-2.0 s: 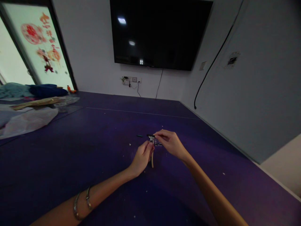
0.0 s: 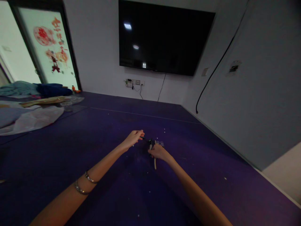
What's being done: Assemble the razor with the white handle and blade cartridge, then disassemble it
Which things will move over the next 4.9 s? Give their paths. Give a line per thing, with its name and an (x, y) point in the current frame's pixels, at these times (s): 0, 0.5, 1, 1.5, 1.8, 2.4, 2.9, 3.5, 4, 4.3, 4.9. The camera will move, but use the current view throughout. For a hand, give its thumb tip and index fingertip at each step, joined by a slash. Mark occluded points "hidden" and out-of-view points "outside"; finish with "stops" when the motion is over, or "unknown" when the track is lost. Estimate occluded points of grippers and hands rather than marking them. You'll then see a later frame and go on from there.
single dark blade cartridge: hidden hidden (142, 137) (143, 137) (144, 138) (151, 134) (155, 140) (158, 138) (161, 142) stops
left hand: (143, 130)/(145, 134) (144, 133)/(146, 137) (139, 137)/(140, 136) (141, 138)/(142, 138) (141, 137)/(142, 139) (148, 136)/(149, 136) (152, 142)/(154, 142) (153, 138)/(153, 140) (158, 147)/(160, 141) (159, 148)/(162, 142) (159, 147)/(161, 145)
right hand: (149, 151)/(151, 156) (153, 148)/(154, 152) (162, 149)/(160, 139) (162, 149)/(159, 140) (163, 149)/(160, 139) (165, 139)/(162, 136) (160, 143)/(156, 141) (163, 140)/(160, 139) (165, 144)/(162, 143) stops

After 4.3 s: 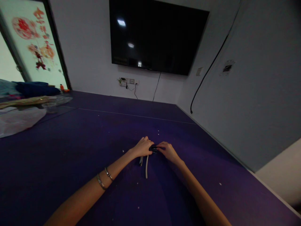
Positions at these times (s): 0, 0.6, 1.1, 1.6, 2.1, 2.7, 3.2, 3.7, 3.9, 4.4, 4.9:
black and silver razor: (141, 159) (141, 159) (141, 159) (141, 159) (141, 159) (141, 159) (141, 159) (141, 159) (141, 159) (141, 155) (147, 148)
left hand: (152, 152)/(155, 146) (152, 152)/(154, 149) (152, 152)/(153, 150) (152, 152)/(153, 150) (152, 152)/(153, 149) (153, 153)/(153, 150) (153, 153)/(154, 149) (145, 152)/(143, 152) (144, 159)/(139, 160) (145, 158)/(141, 159) (148, 153)/(144, 153)
right hand: (157, 148)/(155, 147) (157, 149)/(154, 148) (157, 149)/(155, 148) (157, 148)/(155, 148) (156, 148)/(154, 148) (158, 147)/(156, 146) (162, 145)/(160, 145) (161, 146)/(159, 146) (161, 146)/(159, 147) (161, 146)/(159, 147) (153, 143)/(153, 140)

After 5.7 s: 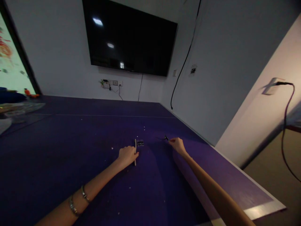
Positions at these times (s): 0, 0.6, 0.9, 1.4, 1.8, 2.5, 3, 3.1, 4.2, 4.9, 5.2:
white razor handle: (135, 152) (135, 152) (139, 147) (151, 143) (177, 145) (176, 147) stops
pack of blade cartridges: (140, 144) (140, 144) (140, 144) (140, 144) (141, 142) (140, 142) (141, 143) (143, 143) (180, 143) stops
left hand: (138, 152)/(133, 154) (137, 153)/(134, 155) (139, 149)/(137, 152) (153, 151)/(150, 151) (142, 145)/(142, 141) (138, 145)/(140, 140) (141, 145)/(141, 140) (143, 146)/(144, 140) (139, 147)/(138, 144) stops
right hand: (169, 141)/(168, 142) (169, 143)/(168, 144) (160, 139)/(159, 139) (151, 141)/(151, 140) (176, 141)/(175, 142) (174, 143)/(173, 144) (171, 137)/(169, 135) (166, 140)/(163, 134) (183, 146)/(179, 140) (182, 147)/(177, 143) unknown

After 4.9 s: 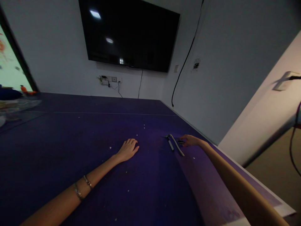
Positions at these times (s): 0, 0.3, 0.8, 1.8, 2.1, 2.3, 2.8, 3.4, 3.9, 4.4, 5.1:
left hand: (139, 147)/(138, 144) (139, 147)/(138, 144) (134, 142)/(135, 141) (109, 145)/(109, 139) (108, 146)/(109, 141) (108, 146)/(109, 141) (108, 146)/(109, 141) (108, 146)/(108, 141) (130, 140)/(130, 141) (171, 142)/(167, 142) (175, 146)/(172, 146)

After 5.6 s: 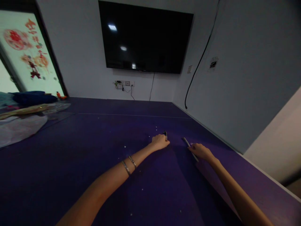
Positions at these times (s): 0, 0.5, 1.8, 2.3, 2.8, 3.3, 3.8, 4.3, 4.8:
black and silver razor: (166, 137) (136, 137) (137, 140) (136, 143) stops
white razor handle: (190, 149) (174, 145) (144, 144) stops
pack of blade cartridges: (195, 147) (195, 147) (195, 147) (195, 147) (195, 145) (195, 145) (166, 140) (151, 141) (152, 141)
left hand: (168, 142)/(165, 142) (138, 141)/(135, 145) (139, 145)/(136, 147) (131, 136)/(130, 141) (126, 134)/(125, 140) stops
right hand: (188, 148)/(192, 153) (172, 144)/(175, 149) (143, 143)/(146, 145) (165, 141)/(161, 136) (198, 149)/(191, 142) (195, 148)/(189, 142) (165, 143)/(162, 135) (151, 145)/(146, 136) (151, 145)/(146, 137)

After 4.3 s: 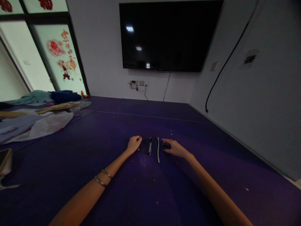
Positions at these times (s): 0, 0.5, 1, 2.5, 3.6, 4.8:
left hand: (141, 137)/(140, 143) (141, 138)/(140, 144) (141, 137)/(139, 143) (140, 141)/(140, 137) (140, 142)/(140, 138) (155, 143)/(150, 142)
right hand: (166, 150)/(161, 140) (166, 151)/(161, 140) (166, 150)/(161, 140) (182, 150)/(181, 146) stops

